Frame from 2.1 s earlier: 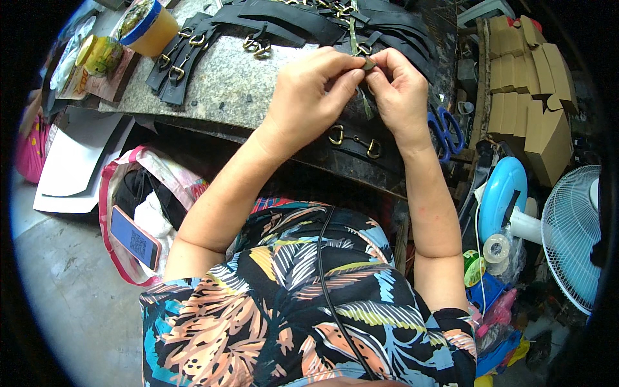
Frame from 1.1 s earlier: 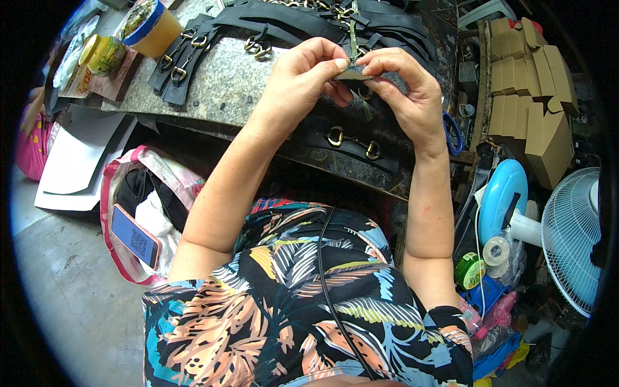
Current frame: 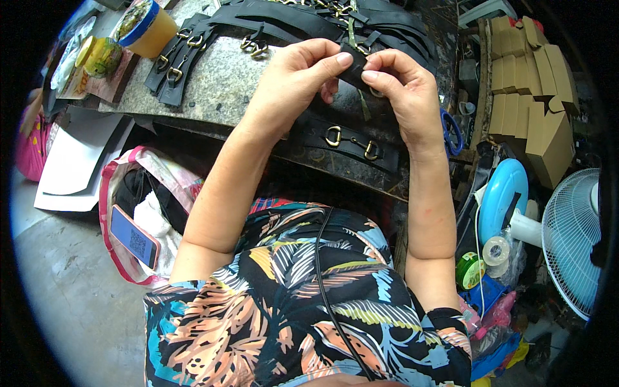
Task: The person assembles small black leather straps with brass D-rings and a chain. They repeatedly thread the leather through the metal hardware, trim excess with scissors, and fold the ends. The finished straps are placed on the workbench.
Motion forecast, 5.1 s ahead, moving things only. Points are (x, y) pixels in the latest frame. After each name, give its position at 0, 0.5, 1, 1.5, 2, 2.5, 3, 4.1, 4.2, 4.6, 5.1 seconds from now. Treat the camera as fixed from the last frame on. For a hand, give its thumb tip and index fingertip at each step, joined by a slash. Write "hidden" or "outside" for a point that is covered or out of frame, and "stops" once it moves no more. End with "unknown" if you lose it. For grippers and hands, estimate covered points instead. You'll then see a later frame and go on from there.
black leather strap with brass horsebit: (360, 72) (358, 72) (363, 73) (361, 70) (378, 66) (368, 68) (367, 67) (374, 72) (374, 73) (371, 72) (372, 81)
left hand: (349, 56)/(349, 64) (352, 58)/(351, 70) (352, 61)/(352, 69) (347, 63)/(346, 67) (352, 68)/(354, 63) (354, 64)/(361, 53) (352, 58)/(359, 52) (356, 67)/(355, 56) (356, 67)/(354, 57) (358, 67)/(353, 58) (361, 71)/(361, 65)
right hand: (360, 75)/(362, 69) (358, 77)/(362, 73) (355, 75)/(357, 68) (351, 71)/(359, 66) (360, 61)/(368, 59) (362, 63)/(362, 62) (366, 69)/(368, 58) (370, 61)/(365, 52) (376, 62)/(368, 52) (372, 60)/(368, 57) (372, 64)/(369, 69)

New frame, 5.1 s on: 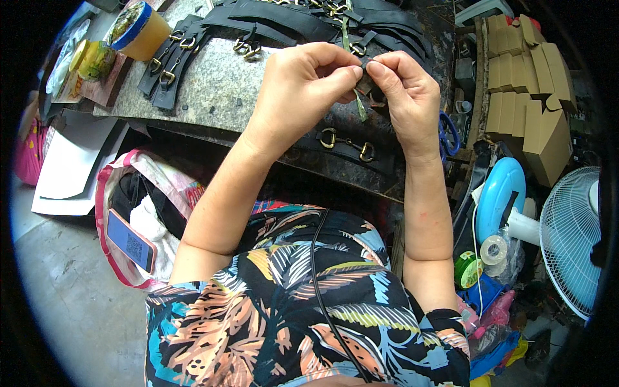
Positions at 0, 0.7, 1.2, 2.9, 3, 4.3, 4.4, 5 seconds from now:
black leather strap with brass horsebit: (368, 81) (363, 89) (369, 80) (367, 64) (365, 64) (358, 83) stops
left hand: (356, 71)/(356, 65) (345, 73)/(345, 64) (350, 61)/(357, 66) (348, 71)/(348, 63) (347, 68)/(348, 62) (348, 76)/(352, 80) stops
right hand: (367, 64)/(365, 69) (361, 68)/(358, 71) (377, 65)/(364, 65) (357, 63)/(366, 57) (358, 64)/(367, 57) (368, 87)/(371, 80) (371, 85)/(373, 78) (361, 91)/(367, 83)

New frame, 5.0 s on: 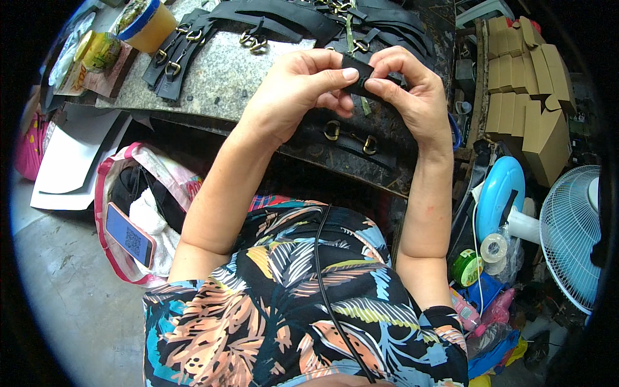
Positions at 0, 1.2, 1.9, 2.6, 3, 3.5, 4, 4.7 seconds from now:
black leather strap with brass horsebit: (360, 77) (372, 77) (370, 80) (380, 59) (381, 102) (377, 129) (385, 131) (391, 122)
left hand: (354, 73)/(357, 76) (357, 66)/(365, 57) (356, 63)/(359, 63) (373, 70)/(370, 49) (373, 105)/(372, 90) (372, 145)/(393, 112) (378, 148)/(407, 115) (383, 142)/(382, 132)
right hand: (364, 85)/(371, 78) (365, 67)/(368, 76) (372, 79)/(369, 64) (406, 59)/(409, 56) (408, 92)/(392, 91) (404, 125)/(401, 124) (398, 127)/(394, 125) (391, 121)/(389, 123)

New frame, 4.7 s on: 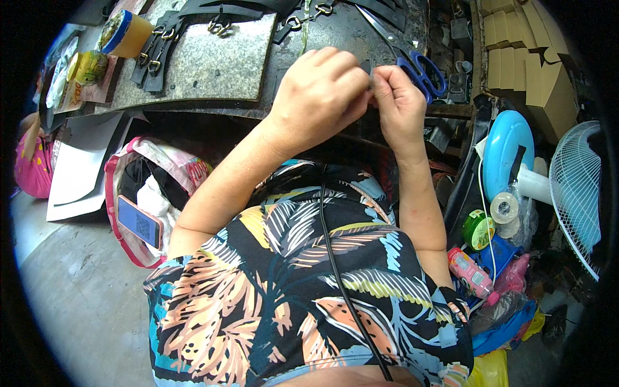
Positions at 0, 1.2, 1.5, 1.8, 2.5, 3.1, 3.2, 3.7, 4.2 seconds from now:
black leather strap with brass horsebit: (368, 75) (331, 65) (331, 65) (333, 66) (336, 66) (359, 61) (355, 60) (340, 57) (345, 62)
left hand: (362, 96)/(356, 85) (292, 81)/(309, 64) (302, 70)/(308, 53) (313, 69)/(317, 50) (331, 69)/(335, 46) (337, 63)/(338, 48) (341, 54)/(341, 38) (323, 63)/(327, 51) (322, 67)/(324, 52)
right hand: (369, 76)/(368, 78) (367, 91)/(369, 79) (365, 79)/(366, 65) (344, 74)/(346, 60) (379, 82)/(393, 80) (392, 67)/(401, 69) (386, 69)/(395, 69) (355, 46)/(353, 25) (382, 59)/(381, 55)

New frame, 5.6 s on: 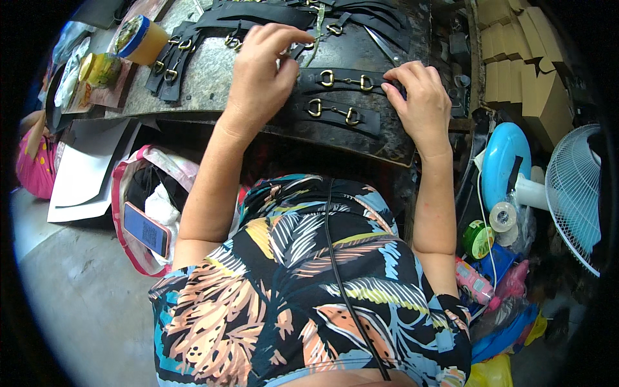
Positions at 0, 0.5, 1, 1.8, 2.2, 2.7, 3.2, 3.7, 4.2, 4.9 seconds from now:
black leather strap with brass horsebit: (346, 80) (358, 82) (367, 57) (351, 33) (351, 43) (351, 58) (354, 61) (361, 61) (358, 61) (357, 75)
left hand: (285, 57)/(308, 39) (351, 83)/(354, 58) (376, 61)/(370, 49) (336, 22)/(338, 20) (333, 32)/(341, 33) (340, 52)/(332, 43) (343, 52)/(338, 43) (332, 39)/(348, 35) (342, 49)/(349, 44) (347, 32)/(354, 33)
right hand: (386, 86)/(391, 79) (386, 87)/(390, 79) (383, 53)/(389, 42) (357, 28)/(357, 25) (345, 39)/(354, 38) (342, 48)/(348, 47) (343, 51)/(350, 53) (352, 43)/(354, 53) (354, 47)/(351, 52) (365, 49)/(365, 47)

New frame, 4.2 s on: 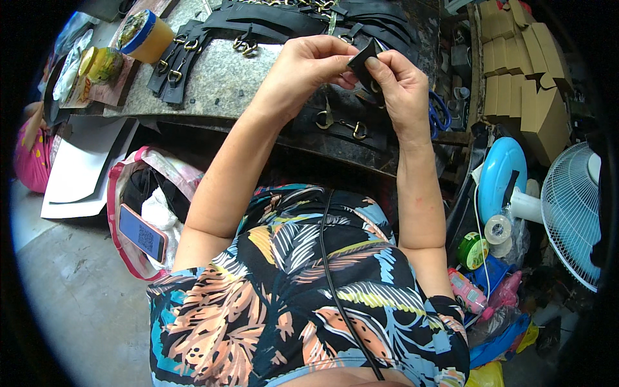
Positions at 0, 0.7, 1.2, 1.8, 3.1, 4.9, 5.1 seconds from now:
black leather strap with brass horsebit: (368, 74) (366, 88) (364, 76) (356, 95) (347, 94) stops
left hand: (353, 61)/(360, 57) (359, 44)/(366, 45) (358, 67)/(360, 60) (346, 80)/(361, 72) (312, 68)/(320, 44) (334, 100)/(346, 85) (294, 102)/(309, 89)
right hand: (364, 60)/(361, 65) (375, 62)/(375, 60) (392, 58)/(374, 62) (399, 88)/(407, 89) (388, 95)/(394, 93) (374, 111)/(376, 105) (379, 116)/(377, 106)

